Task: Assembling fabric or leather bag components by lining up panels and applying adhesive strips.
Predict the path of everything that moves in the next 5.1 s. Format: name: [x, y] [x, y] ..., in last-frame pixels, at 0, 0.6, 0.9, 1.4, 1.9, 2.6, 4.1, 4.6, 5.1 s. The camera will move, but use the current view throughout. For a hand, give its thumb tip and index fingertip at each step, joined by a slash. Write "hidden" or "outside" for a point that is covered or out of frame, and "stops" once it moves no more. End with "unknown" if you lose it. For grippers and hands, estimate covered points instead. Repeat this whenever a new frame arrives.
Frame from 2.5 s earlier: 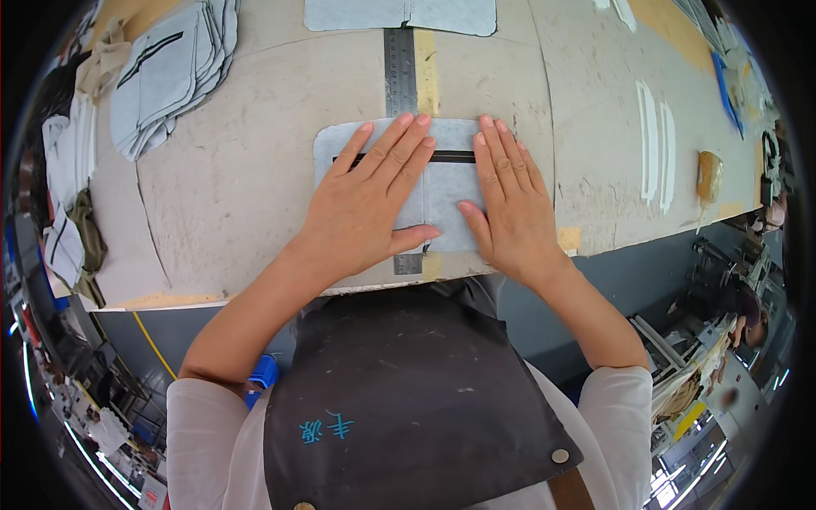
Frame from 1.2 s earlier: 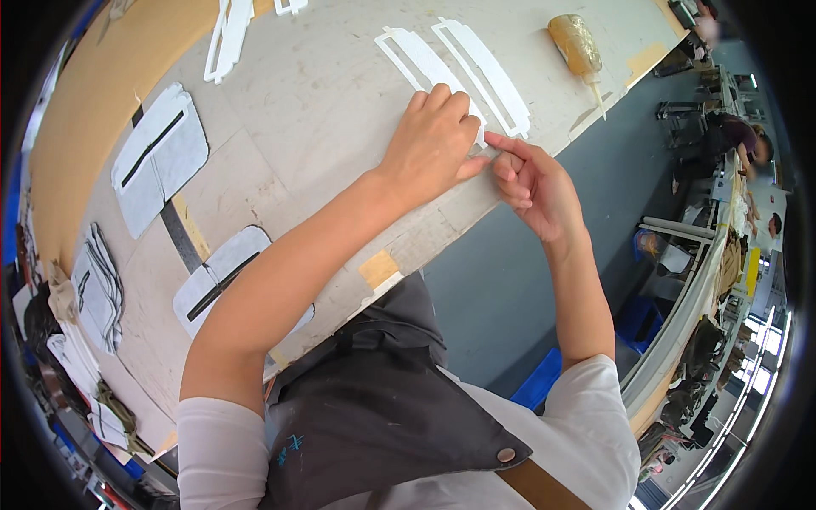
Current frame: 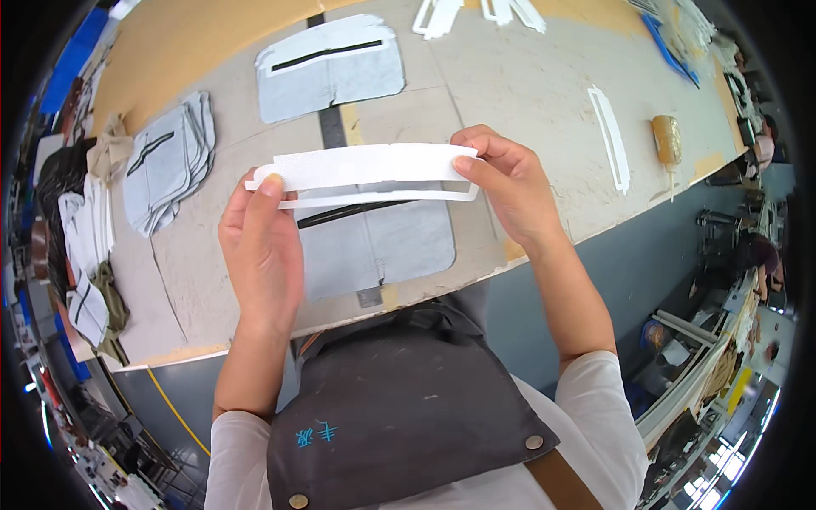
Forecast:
white slotted adhesive strip: [365, 170] [345, 203] [348, 204] [351, 200] [351, 201] [350, 201] [356, 198] [354, 196] [362, 196]
left hand: [266, 177]/[272, 170] [291, 211]/[290, 220] [295, 211]/[290, 219] [300, 212]/[291, 218] [299, 213]/[291, 218] [301, 215]/[291, 224] [295, 218]/[285, 222] [295, 218]/[285, 224] unknown
right hand: [456, 162]/[455, 160] [435, 179]/[445, 182] [436, 173]/[444, 177] [436, 168]/[446, 173] [436, 167]/[447, 172] [436, 167]/[448, 171] [441, 172]/[450, 171] [458, 208]/[452, 198] [457, 206]/[451, 198]

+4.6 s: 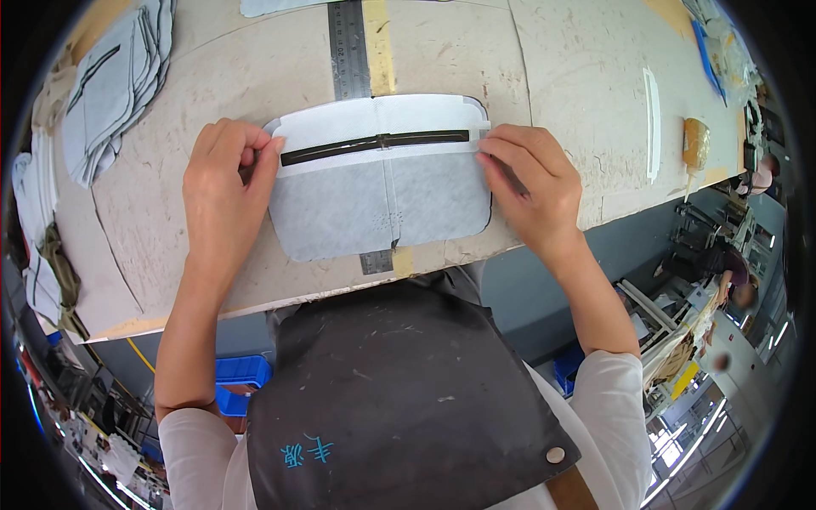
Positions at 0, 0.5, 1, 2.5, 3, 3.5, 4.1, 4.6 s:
white slotted adhesive strip: [379, 125] [378, 124] [378, 125] [377, 123] [389, 118] [393, 116] [377, 125] [379, 125]
right hand: [489, 155]/[488, 143] [485, 152]/[484, 142] [485, 152]/[481, 142] [489, 168]/[485, 143] [480, 180]/[463, 152] [473, 185]/[454, 153] [433, 191]/[408, 165] [434, 192]/[405, 157]

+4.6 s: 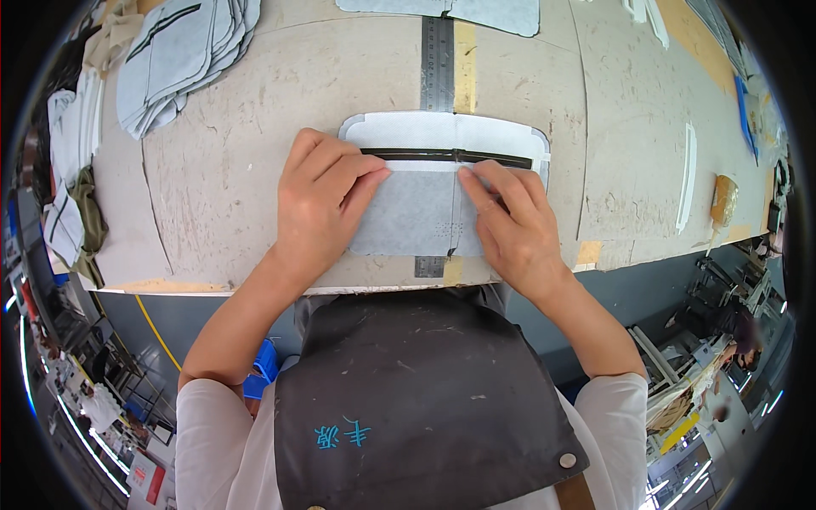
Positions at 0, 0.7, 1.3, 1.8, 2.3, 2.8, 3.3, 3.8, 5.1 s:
white slotted adhesive strip: [447, 139] [441, 138] [452, 137] [456, 141] [474, 177] [456, 141] [454, 138] [453, 137] [438, 136]
left hand: [374, 174]/[374, 165] [351, 213]/[370, 182] [422, 149]/[433, 119] [436, 139]/[447, 121] [452, 174]/[453, 162] [469, 121]/[436, 123] [463, 110]/[434, 105] [456, 109]/[436, 104] [372, 138]/[365, 127]
right hand: [485, 210]/[467, 174] [515, 225]/[509, 186] [535, 126]/[525, 106] [479, 112]/[483, 107] [488, 120]/[490, 107] [511, 190]/[511, 173] [509, 195]/[499, 165] [510, 194]/[479, 158] [490, 186]/[453, 145]

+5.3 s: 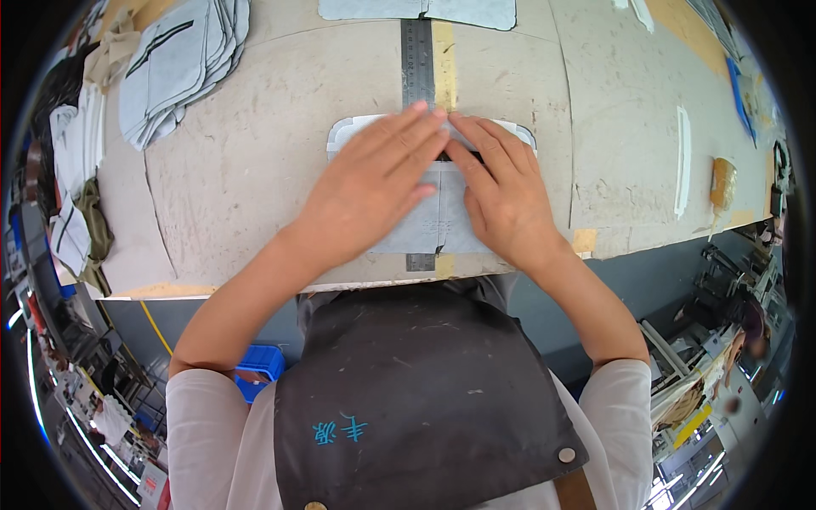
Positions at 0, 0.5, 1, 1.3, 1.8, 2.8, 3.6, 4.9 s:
white slotted adhesive strip: [449, 135] [427, 138] [432, 136] [428, 137] [448, 136] [427, 144] [424, 145] [417, 141]
left hand: [413, 184]/[435, 131] [386, 209]/[392, 131] [357, 225]/[359, 146] [340, 231]/[342, 151] [416, 219]/[435, 136] [337, 242]/[344, 176] [298, 206]/[323, 178] [328, 133]/[329, 127]
right hand: [477, 179]/[454, 138] [480, 186]/[460, 137] [537, 189]/[520, 154] [536, 192]/[519, 155] [499, 179]/[486, 131] [520, 224]/[516, 175] [520, 213]/[514, 181] [525, 154]/[518, 144]

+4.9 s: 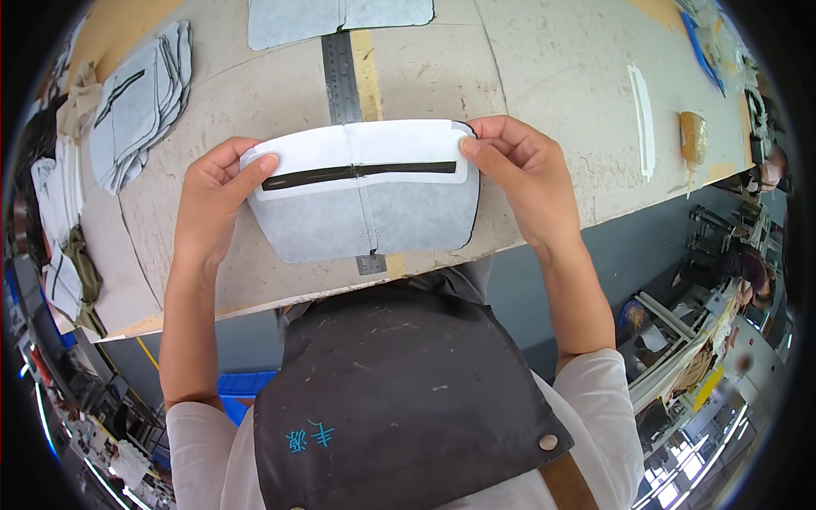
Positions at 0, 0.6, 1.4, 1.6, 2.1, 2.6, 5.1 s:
gray-backed black fabric panel: [363, 191] [358, 193] [357, 190] [362, 186] [261, 214] [320, 205] outside
white slotted adhesive strip: [358, 150] [354, 153] [354, 154] [361, 146] [271, 144] hidden outside
left hand: [272, 157]/[275, 151] [260, 155]/[267, 156] [254, 156]/[263, 162] [256, 160]/[265, 164] [212, 199]/[241, 180] [214, 216]/[213, 187] [176, 124]/[164, 109]
right hand: [461, 142]/[455, 134] [456, 153]/[445, 126] [464, 147]/[452, 113] [473, 129]/[462, 105] [316, 216]/[301, 158] [395, 143]/[390, 94] outside

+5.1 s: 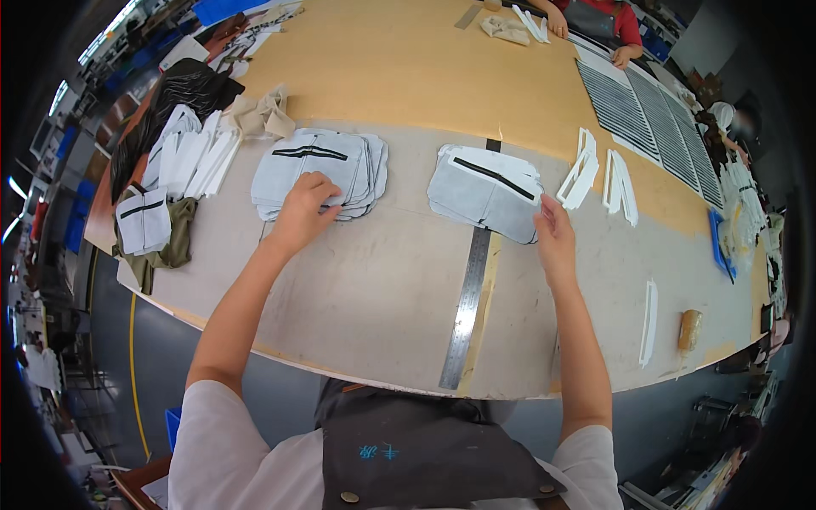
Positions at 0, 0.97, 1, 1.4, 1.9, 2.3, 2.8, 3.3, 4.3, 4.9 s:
gray-backed black fabric panel: [306, 172] [454, 323] [458, 325] [465, 322] [470, 332] [476, 329] [468, 328] [469, 330] [481, 330] [496, 325]
left hand: [333, 208]/[333, 192] [405, 287]/[398, 272] [394, 296]/[387, 283] [400, 274]/[396, 288] [404, 281]/[390, 302] [430, 290]/[412, 302] [412, 292]/[396, 295] [454, 348]/[472, 299] [434, 366]/[456, 305] [605, 359]/[618, 351]
right hand: [536, 213]/[541, 196] [498, 286]/[473, 276] [512, 290]/[485, 280] [516, 298]/[518, 317] [522, 306]/[524, 326] [469, 348]/[483, 302] [464, 350]/[477, 308] [463, 352]/[475, 310] [482, 349]/[513, 305] [651, 375]/[640, 367]

